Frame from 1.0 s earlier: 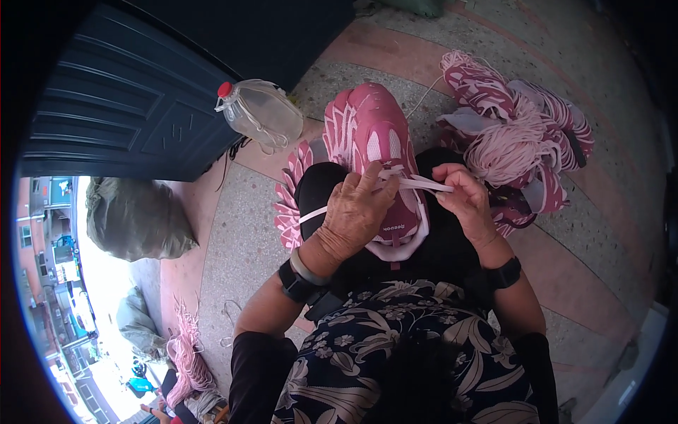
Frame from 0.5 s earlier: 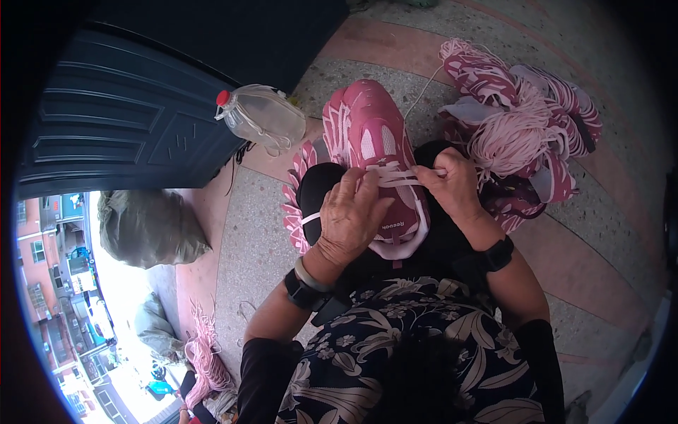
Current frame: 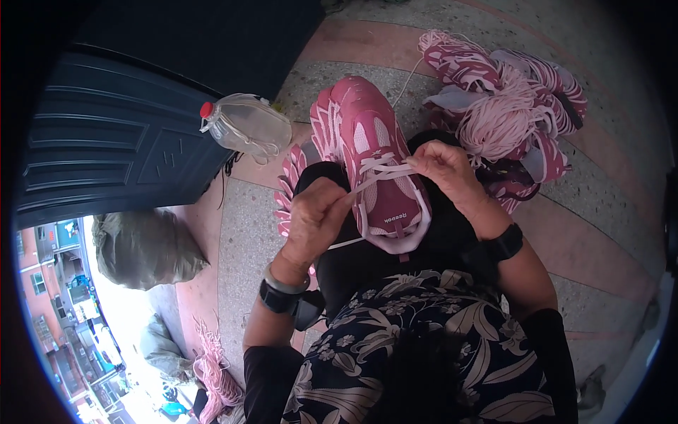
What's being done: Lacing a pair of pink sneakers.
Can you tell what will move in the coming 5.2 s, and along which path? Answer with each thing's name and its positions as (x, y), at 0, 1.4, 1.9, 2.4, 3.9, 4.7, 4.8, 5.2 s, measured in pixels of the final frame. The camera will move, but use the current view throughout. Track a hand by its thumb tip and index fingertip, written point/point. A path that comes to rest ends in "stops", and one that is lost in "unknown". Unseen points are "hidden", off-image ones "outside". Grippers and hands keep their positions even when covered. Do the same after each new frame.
left hand: (351, 199)/(344, 199) (212, 252)/(211, 249) (133, 296)/(137, 293) (254, 255)/(256, 262) (321, 194)/(330, 206) (272, 214)/(282, 213) (309, 219)/(320, 218) (346, 215)/(355, 217)
right hand: (412, 161)/(424, 169) (504, 153)/(501, 147) unknown

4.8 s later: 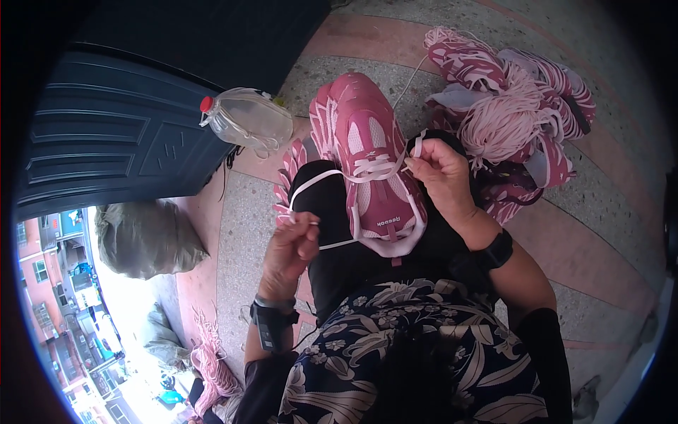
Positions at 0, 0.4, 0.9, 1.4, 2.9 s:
left hand: (300, 217)/(311, 216) (336, 215)/(345, 217) (329, 211)/(335, 214) (332, 196)/(337, 199) (360, 178)/(353, 182)
right hand: (409, 162)/(412, 161) (409, 162)/(413, 160) (408, 160)/(411, 159) (403, 166)/(416, 158) (385, 188)/(374, 170)

